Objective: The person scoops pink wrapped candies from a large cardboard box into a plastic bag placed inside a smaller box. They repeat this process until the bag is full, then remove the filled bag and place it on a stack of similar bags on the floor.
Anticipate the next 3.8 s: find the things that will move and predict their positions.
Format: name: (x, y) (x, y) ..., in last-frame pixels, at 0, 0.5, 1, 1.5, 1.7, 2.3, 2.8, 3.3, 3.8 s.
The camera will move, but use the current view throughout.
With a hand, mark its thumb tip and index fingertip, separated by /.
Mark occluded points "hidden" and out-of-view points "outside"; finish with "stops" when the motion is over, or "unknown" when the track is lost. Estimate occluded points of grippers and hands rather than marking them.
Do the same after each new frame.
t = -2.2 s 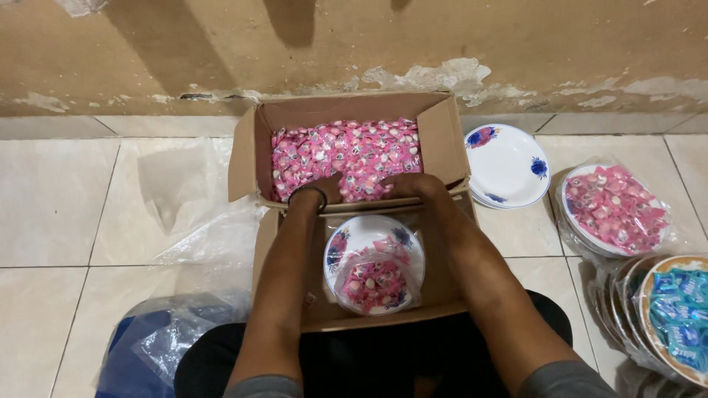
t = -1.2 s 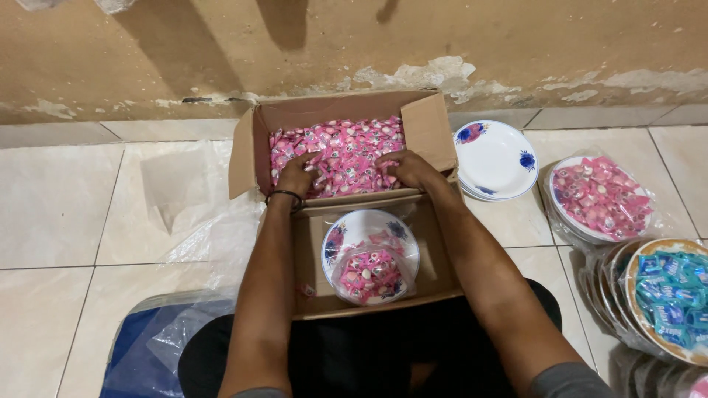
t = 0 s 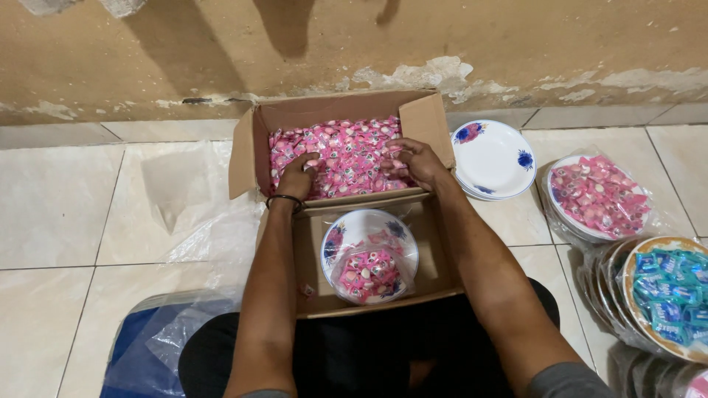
left hand: (317, 171)/(322, 157) (313, 162)/(320, 156) (316, 159)/(322, 159) (307, 164)/(311, 157) (309, 165)/(311, 145) (363, 265)/(381, 245) (352, 259)/(348, 222) (349, 254)/(354, 231) (330, 234)/(331, 215)
right hand: (394, 156)/(384, 143) (394, 212)/(380, 211) (374, 278)/(355, 267) (382, 281)/(361, 284) (390, 277)/(373, 287) (413, 244)/(403, 245) (384, 290)/(377, 291) (370, 271)/(362, 265) (375, 266)/(367, 271)

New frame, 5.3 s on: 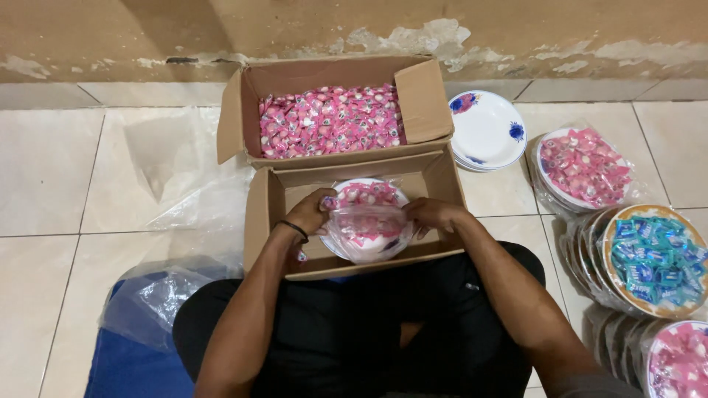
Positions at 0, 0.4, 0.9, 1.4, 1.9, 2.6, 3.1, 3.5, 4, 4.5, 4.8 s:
handful of pink wrapped candies: hidden hidden hidden hidden (378, 137) (385, 127) (388, 128) (383, 150) (368, 239) hidden hidden
handful of pink wrapped candies: hidden hidden hidden hidden (303, 137) (292, 135) (289, 135) (282, 131) (284, 129) (289, 130) (356, 190)
left hand: (329, 215)/(335, 194) (331, 225)/(341, 202) (292, 133)/(294, 117) (319, 171)/(322, 148) (300, 145)/(314, 132) (291, 133)/(294, 113) (292, 135)/(290, 117) (289, 133)/(287, 114) (292, 136)/(292, 119) (299, 139)/(300, 124) (357, 199)/(373, 175)
right hand: (408, 217)/(399, 221) (408, 220)/(406, 221) (395, 134)/(391, 132) (372, 166)/(370, 157) (370, 140)/(366, 134) (386, 126)/(378, 113) (387, 121)/(389, 109) (382, 144)/(379, 133) (373, 240)/(361, 233) (381, 235)/(368, 229) (387, 201)/(379, 206)

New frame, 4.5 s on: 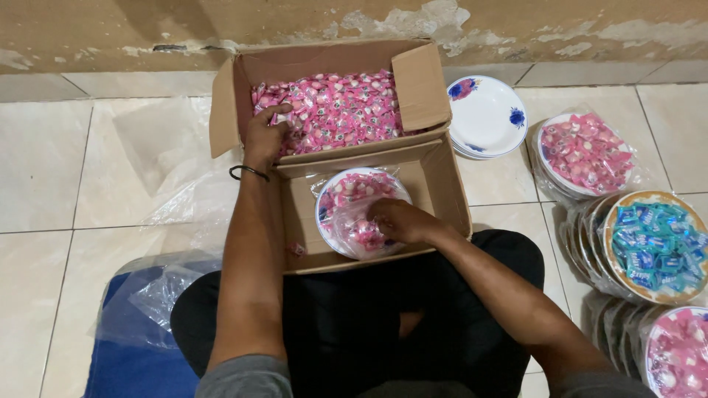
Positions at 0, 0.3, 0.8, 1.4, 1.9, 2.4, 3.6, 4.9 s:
handful of pink wrapped candies: (282, 118) (354, 180) (367, 215) hidden hidden hidden hidden hidden
left hand: (293, 127)/(294, 112) (355, 189)/(370, 164) (364, 219)/(381, 207) (292, 123)/(290, 115) (302, 155)/(302, 143) (293, 149)/(302, 139) (278, 125)/(287, 114) (339, 189)/(365, 180)
right hand: (380, 226)/(367, 220) (385, 191)/(378, 196) (385, 192)/(373, 193) (380, 154)/(373, 157) (365, 148)/(363, 131) (368, 136)/(363, 129) (383, 122)/(372, 105) (411, 180)/(397, 177)

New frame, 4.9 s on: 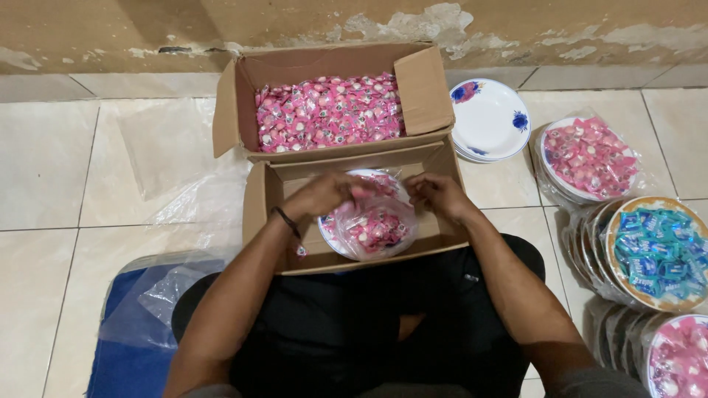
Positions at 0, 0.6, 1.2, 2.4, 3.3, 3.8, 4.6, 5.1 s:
left hand: (348, 198)/(374, 190) (368, 224)/(381, 208) (307, 123)/(300, 96) (298, 126)/(304, 114) (348, 220)/(358, 210) (351, 225)/(367, 199) (294, 139)/(285, 120) (304, 156)/(304, 140)
right hand: (419, 188)/(406, 185) (413, 197)/(402, 194) (356, 123)/(370, 78) (375, 124)/(365, 111) (391, 213)/(374, 209) (396, 215)/(378, 205) (374, 131)/(380, 96) (381, 151)/(376, 152)

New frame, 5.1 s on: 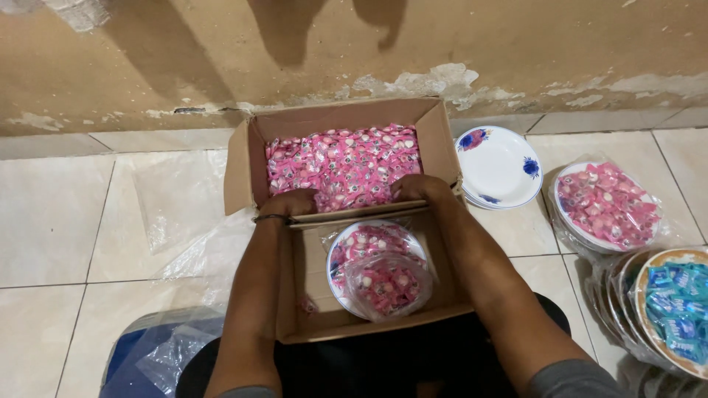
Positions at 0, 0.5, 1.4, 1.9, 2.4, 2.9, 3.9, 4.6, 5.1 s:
left hand: (316, 208)/(316, 190) (302, 189)/(310, 174) (294, 178)/(298, 159) (290, 173)/(295, 158) (293, 179)/(296, 161) (290, 176)/(295, 159) (365, 267)/(383, 242) (349, 278)/(343, 248) (326, 270)/(322, 239)
right hand: (393, 201)/(388, 200) (390, 180)/(383, 167) (380, 185)/(382, 180) (385, 188)/(378, 179) (397, 166)/(391, 156) (392, 259)/(375, 258) (426, 234)/(412, 229) (414, 267)/(419, 268) (438, 245)/(438, 247)

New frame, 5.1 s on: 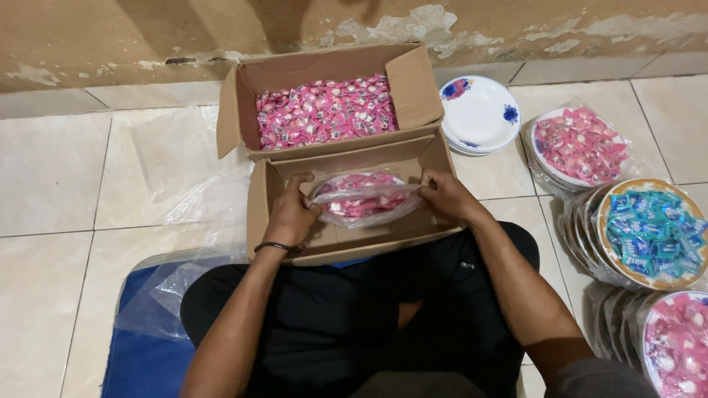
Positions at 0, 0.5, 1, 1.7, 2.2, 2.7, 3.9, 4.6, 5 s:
floral plate in clear plastic bag with pink candies: (363, 199) (361, 177) (365, 178) (371, 219) (374, 212) (375, 192) (371, 188) (372, 207) (366, 155)
left hand: (315, 208)/(311, 180) (301, 169)/(301, 136) (304, 174)/(304, 128) (322, 201)/(315, 160) (327, 181)/(314, 143) (319, 194)/(306, 142) (333, 219)/(356, 200) (310, 212)/(297, 188) (300, 161)/(275, 159)
right hand: (422, 189)/(423, 191) (419, 168)/(409, 160) (430, 141)/(419, 133) (412, 226)/(400, 216) (397, 237)/(387, 208) (406, 176)/(407, 174) (389, 189)/(417, 171) (408, 200)/(404, 194) (409, 189)/(402, 179)

